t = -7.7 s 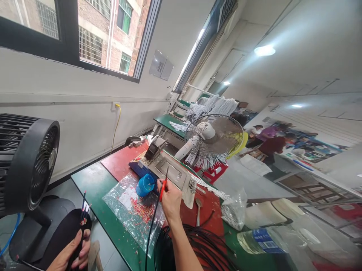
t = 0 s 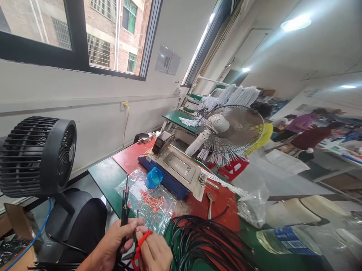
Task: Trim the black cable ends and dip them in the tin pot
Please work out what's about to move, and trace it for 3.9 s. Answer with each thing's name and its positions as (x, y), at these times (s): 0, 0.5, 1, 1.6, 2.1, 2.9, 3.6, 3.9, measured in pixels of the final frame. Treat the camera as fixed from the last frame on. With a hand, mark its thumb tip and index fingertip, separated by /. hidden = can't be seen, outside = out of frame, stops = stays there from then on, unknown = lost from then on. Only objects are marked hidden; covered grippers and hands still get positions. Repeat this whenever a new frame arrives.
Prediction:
red-handled scissors: (140, 245) (150, 244) (148, 248) (149, 249) (147, 250) (145, 251) stops
single black cable: (135, 239) (133, 230) stops
left hand: (139, 217)/(144, 226) (140, 221)/(138, 231) (141, 225)/(138, 233) (142, 229)/(136, 230) (143, 229)/(137, 233) (144, 230)/(136, 232) (141, 230)/(133, 231) (140, 230)/(133, 228)
right hand: (141, 245)/(136, 230) (145, 242)/(136, 254) (144, 235)/(131, 254) (147, 237)/(131, 258) (144, 238)/(129, 255) (144, 241)/(126, 259) (144, 242)/(127, 263) (143, 242)/(126, 263)

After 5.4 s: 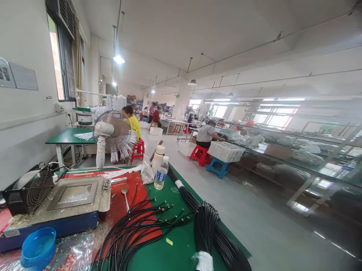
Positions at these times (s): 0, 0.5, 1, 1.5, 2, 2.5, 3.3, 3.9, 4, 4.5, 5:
red-handled scissors: hidden (168, 207) (143, 240) outside outside outside outside outside outside outside outside

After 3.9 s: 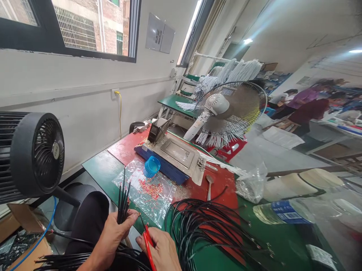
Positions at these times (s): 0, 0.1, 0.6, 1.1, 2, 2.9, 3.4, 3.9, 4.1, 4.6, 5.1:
red-handled scissors: (148, 239) (148, 239) (157, 232) (147, 229) (147, 233) (152, 222) (150, 224) (148, 227) (148, 229) (147, 229) (158, 221)
bunch of black cables: (122, 211) (122, 211) (123, 210) (118, 211) (119, 211) (124, 214) (124, 215) (124, 216) stops
left hand: (138, 212)/(138, 219) (139, 212)/(138, 219) (139, 212)/(140, 216) (135, 213)/(136, 213) (137, 215)/(137, 212) (140, 217)/(139, 225) (138, 218)/(137, 231) stops
right hand: (138, 236)/(146, 250) (139, 236)/(148, 250) (145, 224)/(149, 245) (138, 226)/(144, 227) (148, 229)/(148, 238) (145, 212)/(142, 228) (143, 214)/(140, 233) (143, 215)/(138, 235) (143, 217)/(138, 232) (144, 216)/(139, 233) (153, 211)/(141, 222)

